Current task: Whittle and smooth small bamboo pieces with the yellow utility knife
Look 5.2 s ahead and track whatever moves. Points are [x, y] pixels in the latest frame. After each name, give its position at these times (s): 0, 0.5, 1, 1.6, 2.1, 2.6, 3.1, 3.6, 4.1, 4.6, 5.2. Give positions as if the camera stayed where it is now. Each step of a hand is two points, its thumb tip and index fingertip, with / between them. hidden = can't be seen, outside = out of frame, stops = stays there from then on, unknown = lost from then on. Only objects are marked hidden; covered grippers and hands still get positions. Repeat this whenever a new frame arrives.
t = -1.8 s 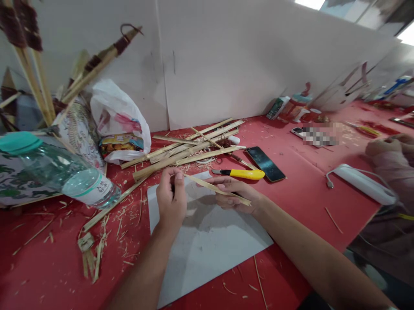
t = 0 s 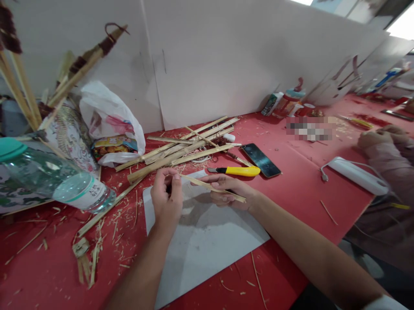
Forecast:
short flat bamboo strip: [213, 188] [214, 186] [231, 204] [180, 196] [174, 196] [175, 192] [165, 191] [151, 192] [161, 194] [174, 194] [177, 191]
yellow utility knife: [236, 171] [236, 171] [236, 171] [230, 170] [223, 163] [193, 202] [196, 200] [206, 196] [195, 196] [194, 200] [194, 200]
left hand: [176, 174]/[177, 176] [178, 174]/[179, 173] [219, 200]/[216, 189] [190, 210]/[186, 201] [179, 203]/[188, 204] [183, 209]/[184, 202] [171, 205]/[176, 202] [160, 199]/[168, 199] [163, 204]/[174, 197] [181, 208]/[185, 202] [182, 206]/[185, 207]
right hand: [212, 186]/[197, 184] [213, 184]/[198, 182] [216, 200]/[206, 197] [228, 174]/[225, 165] [226, 170]/[223, 165] [195, 210]/[192, 202] [198, 207]/[195, 199] [207, 186]/[198, 191] [198, 199]/[195, 206] [193, 208]/[198, 201] [203, 204]/[197, 201]

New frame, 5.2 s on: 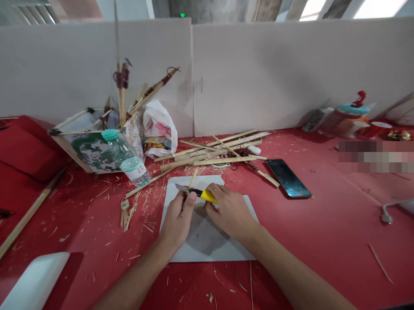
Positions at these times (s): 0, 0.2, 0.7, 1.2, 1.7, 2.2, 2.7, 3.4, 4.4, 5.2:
left hand: [193, 193]/[196, 198] [193, 190]/[196, 204] [195, 194]/[198, 198] [196, 195]/[197, 208] [197, 191]/[198, 191] [195, 195]/[192, 203] [195, 192]/[190, 209] [193, 193]/[187, 212] [193, 190]/[185, 209] [194, 190]/[185, 209]
right hand: [211, 200]/[207, 196] [203, 198]/[207, 194] [201, 202]/[208, 201] [202, 201]/[210, 199] [202, 201]/[209, 200] [199, 202]/[209, 201] stops

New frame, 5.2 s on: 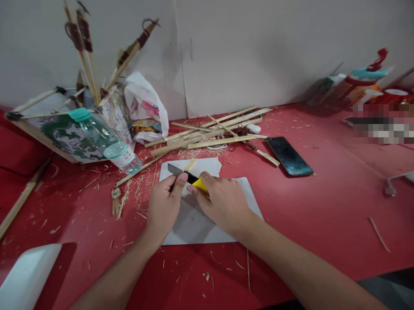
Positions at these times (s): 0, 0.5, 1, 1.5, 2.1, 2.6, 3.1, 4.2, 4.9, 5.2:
left hand: [186, 174]/[178, 193] [185, 176]/[182, 180] [187, 175]/[182, 193] [184, 174]/[172, 191] [184, 175]/[179, 191] [188, 174]/[178, 191] [187, 177]/[185, 183] [188, 174]/[181, 191] [190, 177]/[187, 190] [188, 177]/[183, 192]
right hand: [192, 186]/[202, 184] [189, 186]/[202, 195] [192, 186]/[203, 188] [193, 184]/[203, 180] [192, 186]/[202, 185] [194, 183]/[204, 182] [192, 183]/[204, 194] [195, 183]/[206, 182] stops

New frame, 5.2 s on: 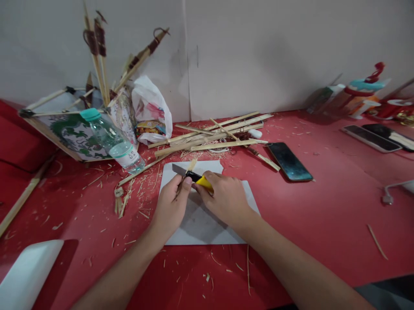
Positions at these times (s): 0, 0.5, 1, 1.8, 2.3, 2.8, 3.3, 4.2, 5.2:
short flat bamboo strip: [191, 168] [189, 168] [191, 167] [191, 169] [187, 167] [193, 165] [170, 160] [185, 170] [181, 187]
yellow utility knife: [202, 181] [201, 181] [202, 182] [201, 184] [201, 178] [206, 177] [184, 165] [206, 175] [197, 180]
left hand: [191, 178]/[186, 193] [191, 176]/[186, 193] [189, 178]/[188, 183] [192, 178]/[192, 192] [191, 174]/[183, 193] [189, 176]/[189, 191] [175, 171]/[175, 179] [187, 181]/[188, 190] [178, 199]/[185, 201]
right hand: [198, 184]/[205, 183] [195, 185]/[205, 185] [194, 183]/[206, 194] [194, 189]/[203, 192] [196, 182]/[203, 180] [200, 181]/[208, 179] [178, 168]/[189, 166] [201, 179]/[210, 180] [207, 181]/[205, 180]

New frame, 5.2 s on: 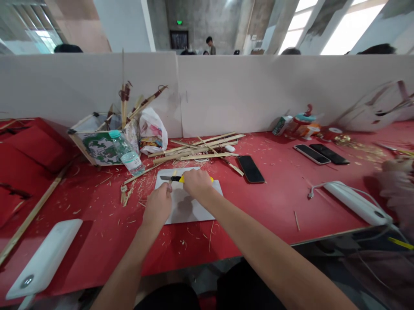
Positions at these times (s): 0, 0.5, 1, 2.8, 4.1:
short flat bamboo strip: [170, 183] [167, 185] [165, 189] [180, 182] [178, 183]
yellow utility knife: [182, 179] [177, 178] [186, 164] [194, 183] [192, 189]
left hand: [168, 190]/[173, 192] [167, 187]/[169, 196] [163, 191]/[162, 201] [183, 193]/[184, 193] [181, 188]/[180, 201]
right hand: [189, 179]/[189, 179] [179, 183]/[181, 176] [182, 173]/[184, 167] [199, 184]/[197, 184] [196, 192]/[193, 191]

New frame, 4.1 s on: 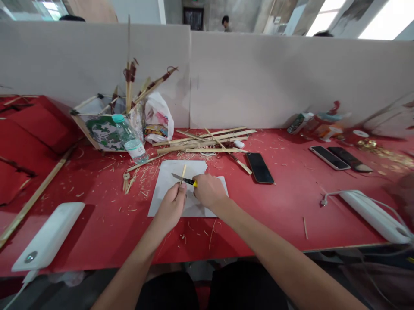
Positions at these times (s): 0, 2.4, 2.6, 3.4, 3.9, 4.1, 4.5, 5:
short flat bamboo strip: [182, 177] [156, 189] [164, 184] [170, 178] [185, 160] [187, 164] [189, 168] [185, 190]
yellow utility knife: [195, 183] [177, 179] [181, 193] [197, 171] [209, 175] [206, 176] [206, 176] [204, 193]
left hand: [185, 182]/[183, 195] [163, 196]/[158, 209] [168, 197]/[167, 206] [173, 182]/[171, 196] [186, 167]/[189, 169] [188, 170]/[188, 176] [189, 172]/[190, 180] [188, 197]/[187, 207]
right hand: [200, 187]/[196, 186] [183, 180]/[181, 181] [188, 193]/[184, 193] [196, 174]/[194, 176] [205, 172]/[207, 177] [203, 175]/[205, 177] [200, 176]/[204, 177] [196, 194]/[203, 195]

